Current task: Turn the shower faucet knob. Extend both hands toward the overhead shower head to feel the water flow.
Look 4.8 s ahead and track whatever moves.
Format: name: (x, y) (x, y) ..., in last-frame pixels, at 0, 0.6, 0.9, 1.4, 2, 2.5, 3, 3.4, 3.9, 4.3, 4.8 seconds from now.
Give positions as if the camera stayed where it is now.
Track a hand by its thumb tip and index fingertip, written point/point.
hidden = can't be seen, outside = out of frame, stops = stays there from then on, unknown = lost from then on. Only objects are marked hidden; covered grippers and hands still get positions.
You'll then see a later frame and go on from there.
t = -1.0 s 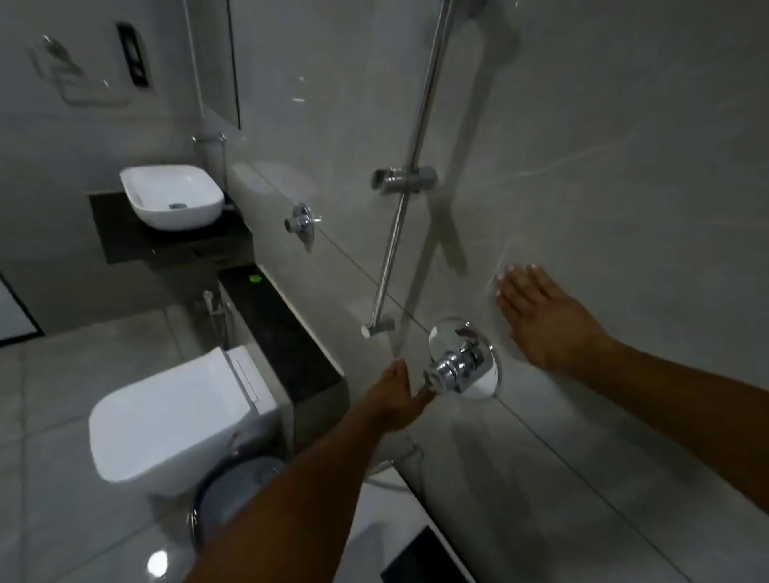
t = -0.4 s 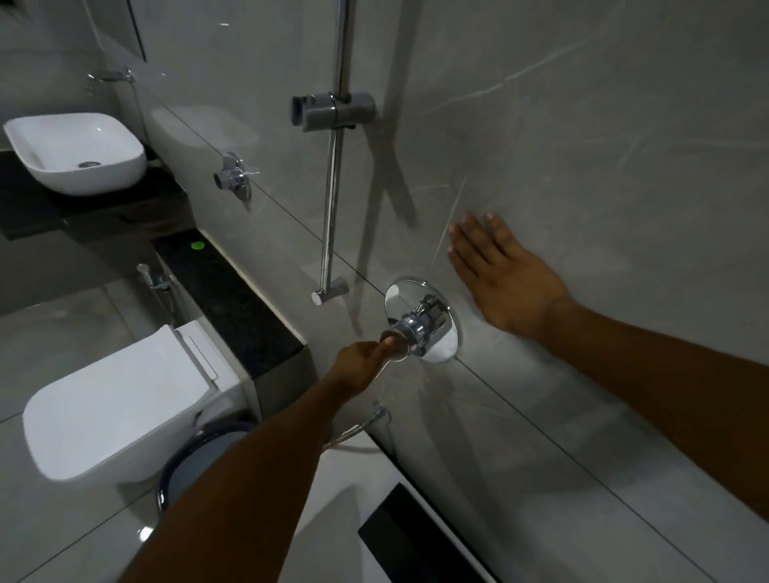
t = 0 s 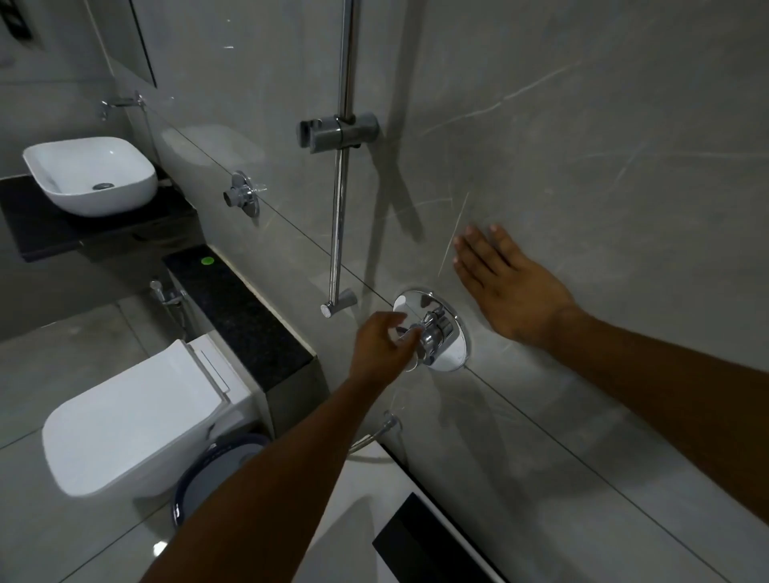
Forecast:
chrome shower faucet knob: (421, 340) (435, 333) (435, 332) (414, 354) hidden hidden hidden hidden hidden hidden hidden
left hand: (418, 330)/(405, 322) (426, 356)/(442, 340) (426, 352)/(438, 335) (300, 206)/(269, 151) unknown
right hand: (477, 292)/(459, 250) (478, 291)/(458, 249) (478, 292)/(455, 250) (366, 172)/(370, 129) unknown

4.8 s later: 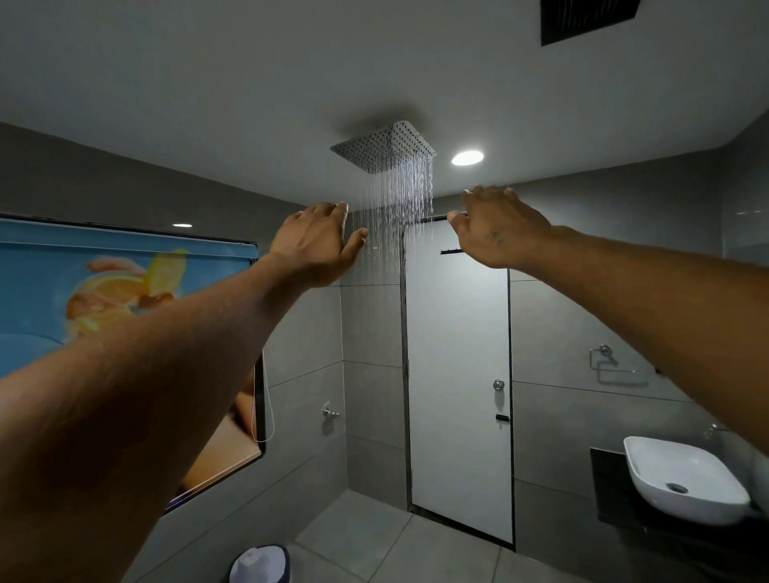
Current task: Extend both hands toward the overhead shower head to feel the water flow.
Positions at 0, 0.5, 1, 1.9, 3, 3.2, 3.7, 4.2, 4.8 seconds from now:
right hand: (454, 214)/(472, 206) (451, 208)/(468, 202) (449, 199)/(471, 198) (447, 211)/(469, 197) (462, 219)/(479, 201) (462, 221)/(479, 206) (462, 220)/(479, 205) (459, 218)/(478, 202) (462, 210)/(473, 211)

